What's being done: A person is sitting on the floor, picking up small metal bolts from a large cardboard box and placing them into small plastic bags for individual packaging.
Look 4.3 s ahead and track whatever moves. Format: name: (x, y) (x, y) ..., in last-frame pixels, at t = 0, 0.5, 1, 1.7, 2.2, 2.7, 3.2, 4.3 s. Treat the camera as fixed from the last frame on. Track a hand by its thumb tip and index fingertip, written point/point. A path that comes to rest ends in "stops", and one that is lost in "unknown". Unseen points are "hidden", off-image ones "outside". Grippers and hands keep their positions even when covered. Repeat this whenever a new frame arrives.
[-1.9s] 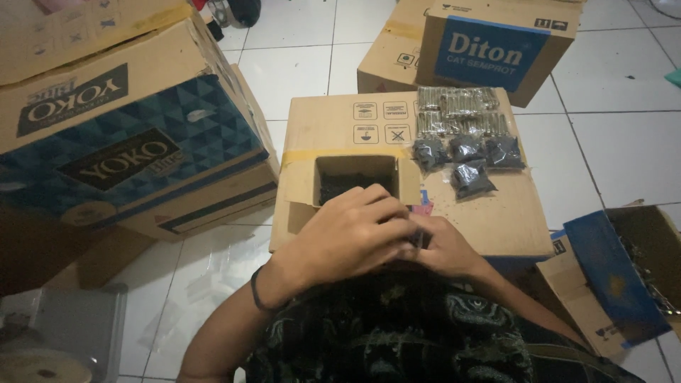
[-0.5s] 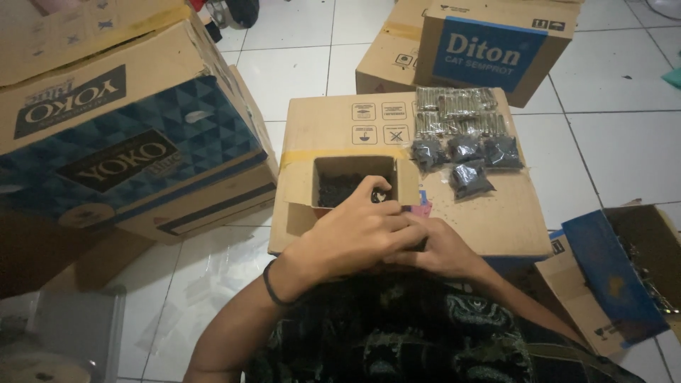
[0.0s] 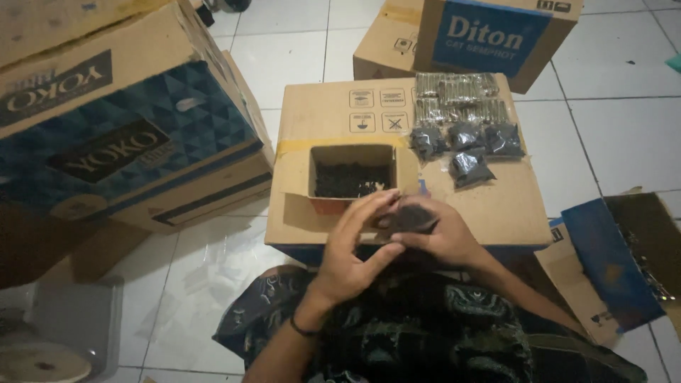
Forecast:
small plastic bag of black parts: (411, 220) (405, 225) (404, 227) (403, 225) (406, 230) (400, 234) (483, 234) (466, 181)
left hand: (405, 248)/(390, 198) (412, 237)/(399, 202) (399, 238)/(392, 212) (397, 231)/(394, 219) (391, 231)/(394, 235) (388, 246)/(388, 223) (445, 241)/(443, 218) (466, 195)/(474, 166)
right hand: (390, 244)/(392, 210) (389, 250)/(387, 209) (391, 246)/(391, 215) (401, 239)/(399, 212) (422, 222)/(427, 227) (404, 245)/(402, 220) (475, 250)/(484, 225) (488, 184)/(499, 172)

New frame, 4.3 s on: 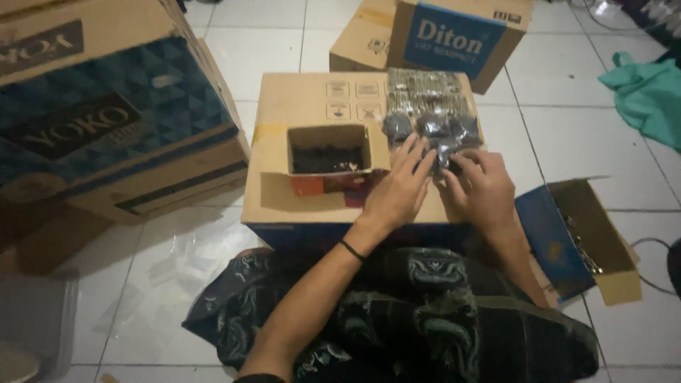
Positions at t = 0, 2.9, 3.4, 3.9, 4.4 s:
small plastic bag of black parts: (429, 165) (413, 159) stops
clear plastic bag for bolts: hidden (241, 242) (364, 237) stops
small metal bolt: hidden hidden (397, 214) (363, 249) (350, 241)
left hand: (429, 177)/(436, 150) (236, 218)/(221, 205) (355, 243)/(351, 223) (352, 241)/(355, 222) (364, 261)/(353, 221)

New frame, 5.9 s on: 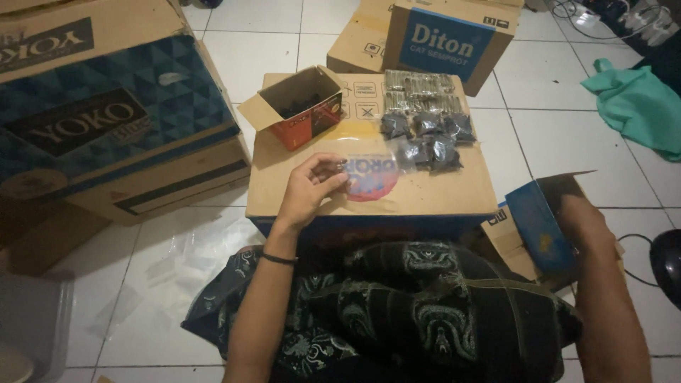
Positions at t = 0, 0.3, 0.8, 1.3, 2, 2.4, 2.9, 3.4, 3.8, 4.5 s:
clear plastic bag for bolts: (378, 163) (375, 165) (375, 159) (377, 162) (375, 157) (375, 166) (370, 176) (367, 176) (374, 172) (377, 157)
small metal bolt: hidden hidden (461, 184) (453, 149) (409, 150) (378, 162) (355, 176) (350, 176) hidden hidden
right hand: (560, 218)/(558, 216) (575, 212)/(575, 208) (470, 186)/(469, 176) (455, 152)/(459, 142) (411, 160)/(413, 144) (392, 174)/(387, 158) (378, 183)/(363, 166) (383, 171)/(365, 160) (416, 181)/(400, 159) (557, 232)/(563, 230)

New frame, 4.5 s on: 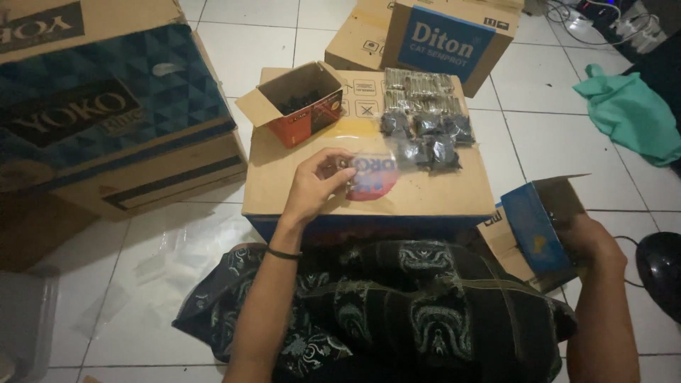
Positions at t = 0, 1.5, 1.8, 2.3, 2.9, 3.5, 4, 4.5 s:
small metal bolt: hidden hidden hidden (545, 170) (413, 168) (446, 153) (438, 152) (422, 163)
right hand: (552, 234)/(558, 232) (566, 236)/(565, 235) (555, 246)/(555, 243) (542, 186)/(537, 178) (423, 186)/(420, 162) (452, 154)/(455, 142) (438, 156)/(456, 132) (427, 163)/(444, 143)

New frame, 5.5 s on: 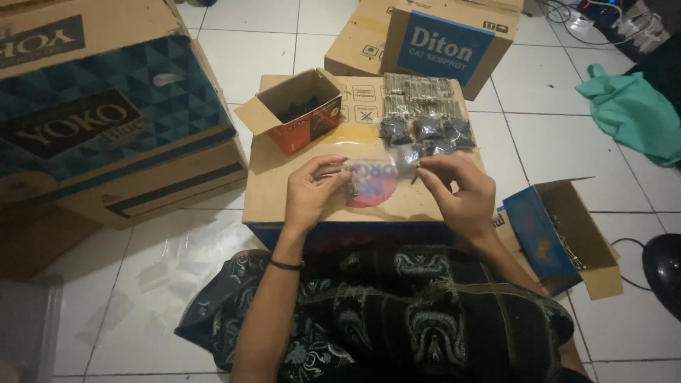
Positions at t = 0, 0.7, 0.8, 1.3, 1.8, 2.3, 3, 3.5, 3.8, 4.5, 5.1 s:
clear plastic bag for bolts: (381, 171) (379, 170) (378, 169) (374, 173) (376, 176) (376, 174) (371, 173) (373, 164) (367, 160) (379, 162) (379, 167)
small metal bolt: (415, 177) (407, 174) (404, 174) (394, 172) (374, 180) (357, 187) (366, 187) (355, 170) hidden hidden hidden
left hand: (350, 172)/(341, 154) (348, 174)/(339, 154) (348, 174)/(339, 155) (349, 174)/(342, 156) (356, 182)/(351, 164) (352, 179)/(347, 160) (358, 188)/(358, 169) (346, 166)/(348, 158) (343, 166)/(342, 154) (354, 164)/(350, 149) (347, 167)/(350, 158)
right hand: (418, 169)/(424, 159) (411, 170)/(415, 154) (411, 171)/(414, 157) (404, 175)/(405, 163) (404, 168)/(404, 148) (402, 165)/(395, 142) (391, 143)/(376, 111) (420, 171)/(415, 138) (537, 176)/(542, 163) (547, 236)/(550, 237) (559, 232)/(561, 230)

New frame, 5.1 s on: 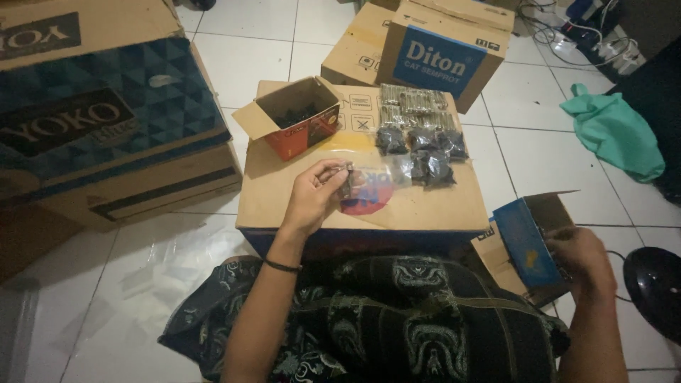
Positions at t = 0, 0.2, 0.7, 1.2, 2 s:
small metal bolt: hidden hidden (455, 195) (433, 197) (417, 150)
right hand: (547, 242)/(549, 240) (575, 231)/(577, 221) (467, 201)/(462, 193) (437, 204)/(430, 196) (422, 155)/(421, 145)

